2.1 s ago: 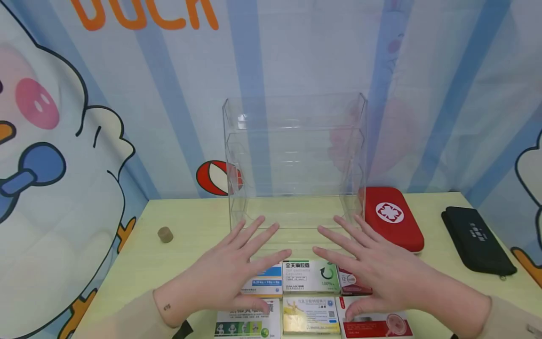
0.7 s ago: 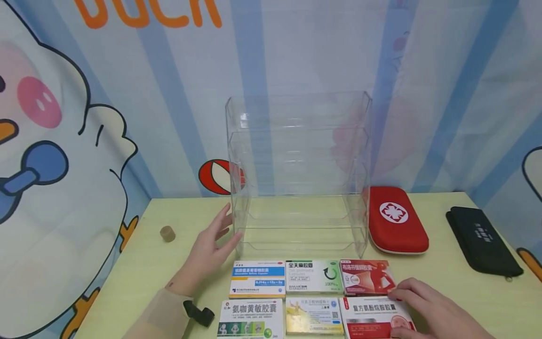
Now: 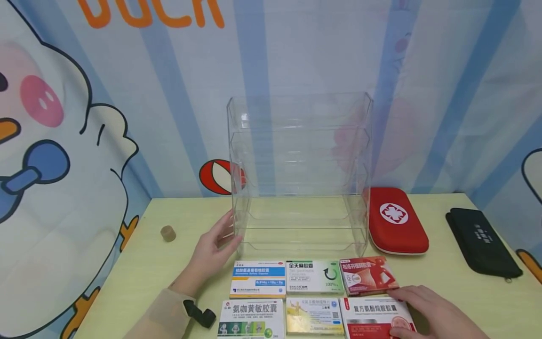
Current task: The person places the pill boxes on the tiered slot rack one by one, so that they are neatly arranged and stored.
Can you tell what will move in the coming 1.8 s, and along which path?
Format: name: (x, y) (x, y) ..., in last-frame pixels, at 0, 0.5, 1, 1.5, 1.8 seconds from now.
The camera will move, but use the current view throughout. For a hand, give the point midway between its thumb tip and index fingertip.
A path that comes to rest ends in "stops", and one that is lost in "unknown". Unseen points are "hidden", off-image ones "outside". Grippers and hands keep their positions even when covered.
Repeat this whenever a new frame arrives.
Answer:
white and red medicine box: (379, 317) (381, 319) (361, 255) (311, 178) (298, 139)
right hand: (378, 299) (384, 292) (375, 243) (332, 176) (318, 141)

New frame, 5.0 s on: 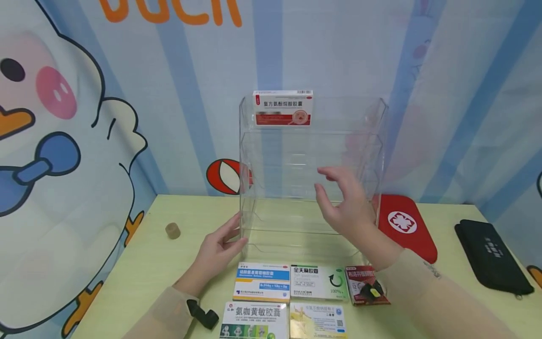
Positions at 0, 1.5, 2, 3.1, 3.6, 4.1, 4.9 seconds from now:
yellow and white medicine box: (318, 322) (318, 322) (319, 321) (321, 320) (339, 273) (363, 184) (365, 96)
right hand: (313, 178) (317, 299) (320, 309) (323, 299) (346, 261) (375, 187) (381, 101)

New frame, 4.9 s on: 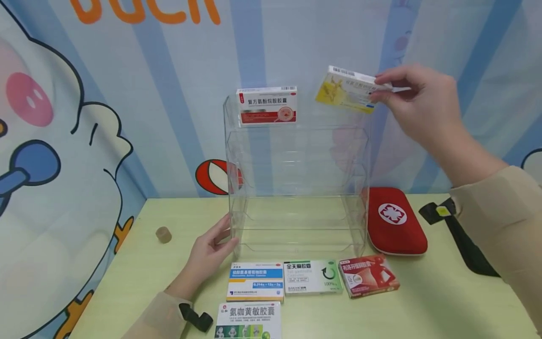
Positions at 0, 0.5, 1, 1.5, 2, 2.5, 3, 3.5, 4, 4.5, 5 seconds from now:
yellow and white medicine box: (349, 90) (341, 80) (335, 93) (338, 104) stops
right hand: (365, 95) (354, 79) (344, 91) (344, 101) (344, 104) (345, 104) (327, 151) (313, 197) (287, 241) (271, 271) (266, 296)

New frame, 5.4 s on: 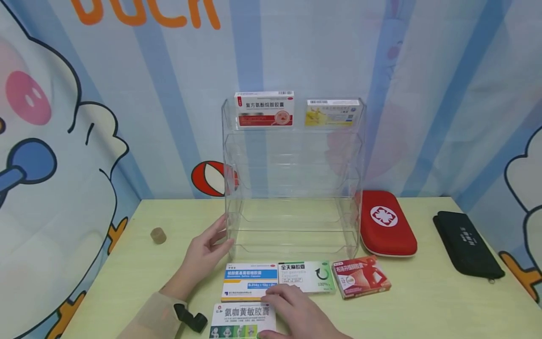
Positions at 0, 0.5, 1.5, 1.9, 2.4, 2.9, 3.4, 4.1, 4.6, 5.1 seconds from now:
white medicine box with green pictures: (243, 322) (243, 325) (249, 325) (266, 285) (288, 211) (284, 156) (278, 129) (264, 140) (259, 146) (259, 145)
right hand: (258, 306) (262, 310) (264, 302) (284, 270) (305, 208) (303, 157) (296, 132) (280, 139) (276, 145) (278, 146)

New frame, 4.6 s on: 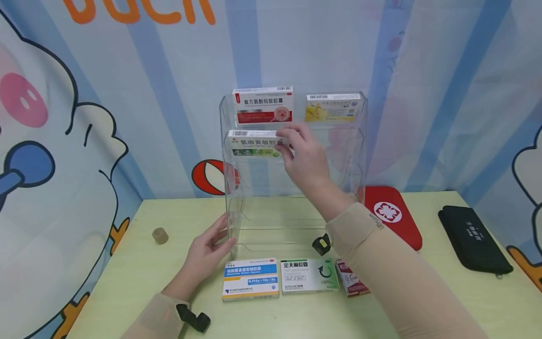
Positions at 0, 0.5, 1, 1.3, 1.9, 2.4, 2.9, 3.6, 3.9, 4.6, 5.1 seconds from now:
red medicine box: (351, 279) (351, 279) (351, 279) (351, 279) (351, 279) (351, 279) (363, 279) (367, 288) (372, 289) (356, 246) (338, 186)
right hand: (275, 142) (278, 144) (286, 172) (292, 193) (319, 242) (347, 254) (356, 256) (362, 267) (365, 265) (364, 232) (352, 181)

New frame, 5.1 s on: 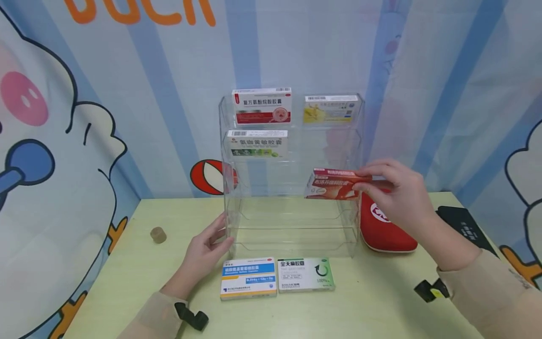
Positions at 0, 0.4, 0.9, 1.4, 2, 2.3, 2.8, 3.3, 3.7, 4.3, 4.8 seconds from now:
red medicine box: (335, 185) (329, 145) (328, 127) (328, 136) (327, 142) stops
right hand: (349, 181) (346, 142) (342, 126) (336, 134) (333, 138) (333, 139) (332, 142) (334, 149) (325, 176) (312, 224) (309, 244)

